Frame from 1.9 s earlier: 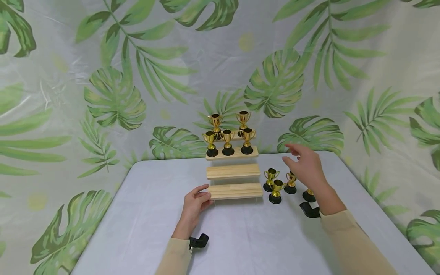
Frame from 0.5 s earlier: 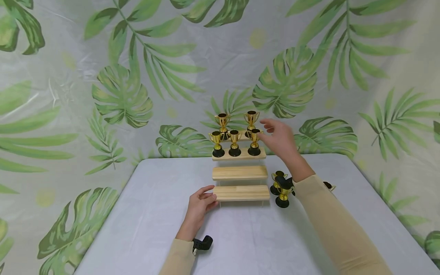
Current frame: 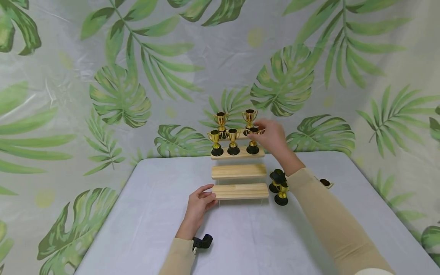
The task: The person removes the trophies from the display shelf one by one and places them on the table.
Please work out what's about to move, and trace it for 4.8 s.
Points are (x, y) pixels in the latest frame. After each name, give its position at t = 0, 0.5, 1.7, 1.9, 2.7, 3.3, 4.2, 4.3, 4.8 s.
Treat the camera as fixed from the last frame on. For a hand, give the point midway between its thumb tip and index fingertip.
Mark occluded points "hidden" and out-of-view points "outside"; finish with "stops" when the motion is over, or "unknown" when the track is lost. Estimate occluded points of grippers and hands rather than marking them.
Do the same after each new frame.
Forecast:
small gold trophy with black base: (253, 141) (253, 141) (257, 140) (260, 140) (287, 149) (309, 167) (310, 192) (309, 192) (309, 197)
right hand: (253, 130) (254, 132) (257, 132) (261, 132) (289, 140) (307, 159) (310, 183) (309, 185) (307, 190)

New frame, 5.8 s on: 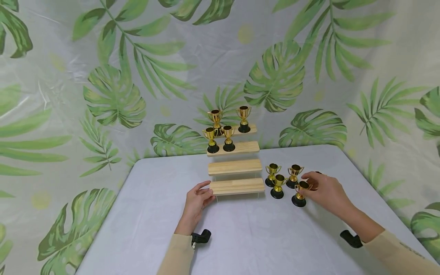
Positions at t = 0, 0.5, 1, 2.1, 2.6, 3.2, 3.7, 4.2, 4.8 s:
right hand: (302, 184) (304, 180) (301, 169) (272, 149) (257, 143) (241, 132) (231, 128) stops

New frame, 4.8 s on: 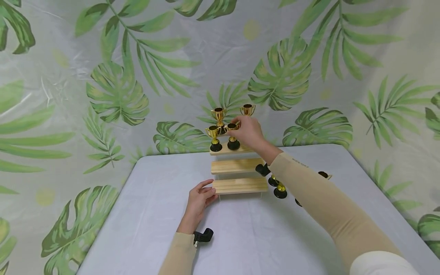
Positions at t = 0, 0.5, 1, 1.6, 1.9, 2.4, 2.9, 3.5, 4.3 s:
small gold trophy with black base: (233, 137) (234, 136) (237, 137) (242, 140) (247, 144) (254, 152) (267, 160) (284, 173) (287, 191)
right hand: (231, 128) (233, 127) (236, 128) (242, 132) (247, 135) (254, 143) (268, 151) (285, 164) (289, 184)

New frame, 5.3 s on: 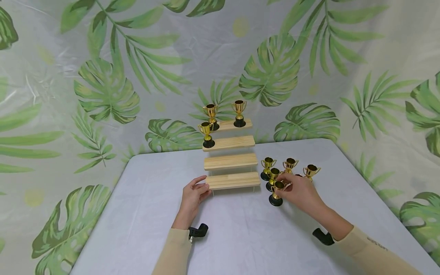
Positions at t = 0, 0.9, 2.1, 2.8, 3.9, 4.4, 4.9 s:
right hand: (278, 186) (283, 180) (260, 164) (240, 155) (215, 126) (210, 123) (205, 125)

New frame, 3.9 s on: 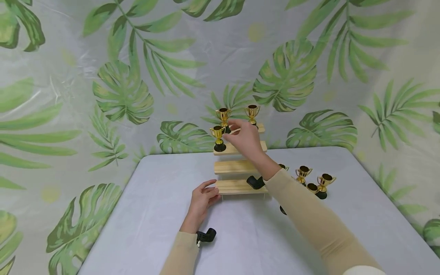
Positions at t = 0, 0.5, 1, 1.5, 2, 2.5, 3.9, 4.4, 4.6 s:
small gold trophy with black base: (219, 138) (219, 138) (219, 139) (219, 139) (218, 139) (223, 137) (254, 150) (271, 165) (274, 174)
right hand: (228, 129) (222, 126) (217, 128) (216, 129) (216, 130) (221, 126) (252, 141) (269, 156) (272, 166)

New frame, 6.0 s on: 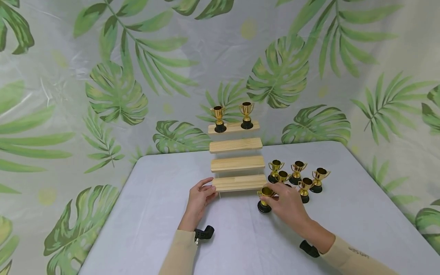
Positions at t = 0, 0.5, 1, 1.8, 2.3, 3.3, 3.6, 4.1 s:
right hand: (265, 192) (264, 194) (264, 193) (267, 188) (268, 171) (259, 119) (255, 109) (251, 102)

